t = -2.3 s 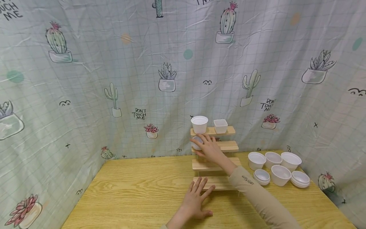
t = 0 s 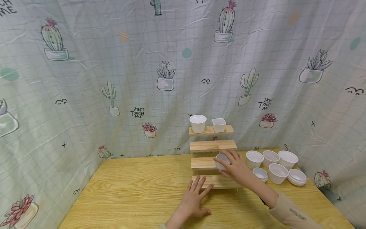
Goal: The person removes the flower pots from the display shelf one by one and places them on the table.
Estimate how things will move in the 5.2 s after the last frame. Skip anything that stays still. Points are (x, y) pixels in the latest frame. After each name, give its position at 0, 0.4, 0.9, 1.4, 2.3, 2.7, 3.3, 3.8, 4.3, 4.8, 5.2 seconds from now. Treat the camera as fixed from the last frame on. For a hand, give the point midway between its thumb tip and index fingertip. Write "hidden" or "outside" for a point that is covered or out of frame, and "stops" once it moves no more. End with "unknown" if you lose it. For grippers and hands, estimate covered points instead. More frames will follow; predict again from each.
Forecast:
small round ribbed white pot: (222, 162) (231, 169) (242, 177) (253, 184) (260, 190) (262, 193) (263, 194) stops
right hand: (216, 166) (223, 173) (234, 182) (246, 187) (253, 191) (256, 195) (257, 197) (257, 197) (254, 193) (250, 186) (245, 179)

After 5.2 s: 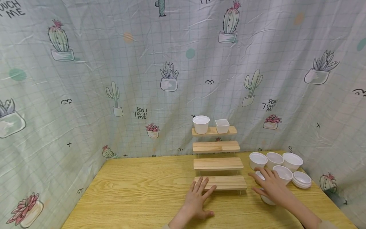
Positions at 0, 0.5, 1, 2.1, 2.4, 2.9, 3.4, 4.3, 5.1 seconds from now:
square white pot: (222, 126) (222, 126) (222, 126) (222, 126) (222, 126) (222, 126) (221, 126) (223, 129) (228, 144)
right hand: (248, 181) (239, 166) (231, 150) (217, 125) (215, 123) (215, 124) (215, 124) (217, 130) (221, 146)

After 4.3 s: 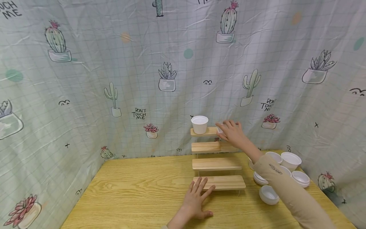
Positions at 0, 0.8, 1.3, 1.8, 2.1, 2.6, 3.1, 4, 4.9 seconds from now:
square white pot: (221, 129) (226, 144) (233, 156) (246, 167) (254, 172) (266, 179) (279, 185) (289, 189) (287, 194)
right hand: (216, 130) (220, 146) (226, 158) (239, 168) (247, 172) (260, 179) (271, 185) (282, 190) (279, 193)

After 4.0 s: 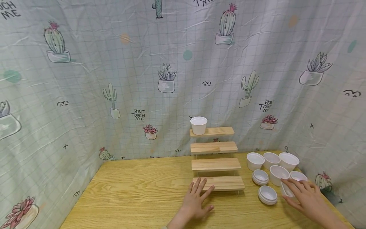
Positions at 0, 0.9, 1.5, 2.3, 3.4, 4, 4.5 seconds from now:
right hand: (281, 190) (277, 193) (277, 193) (274, 188) (247, 172) (234, 161) (222, 153)

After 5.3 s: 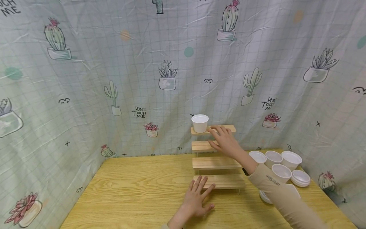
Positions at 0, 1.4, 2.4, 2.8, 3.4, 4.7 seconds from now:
tall round white pot: (200, 123) (199, 123) (200, 124) (202, 125) (207, 129) (224, 139)
right hand: (207, 135) (192, 121) (192, 122) (194, 124) (199, 128) (215, 140)

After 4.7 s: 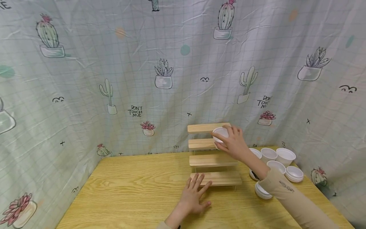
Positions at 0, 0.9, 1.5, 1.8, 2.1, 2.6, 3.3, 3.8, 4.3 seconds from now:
tall round white pot: (220, 137) (230, 152) (241, 161) (246, 165) (254, 169) (264, 174) (283, 179) (297, 180) (304, 183)
right hand: (212, 138) (221, 155) (231, 164) (237, 167) (245, 171) (254, 174) (273, 176) (288, 177) (297, 180)

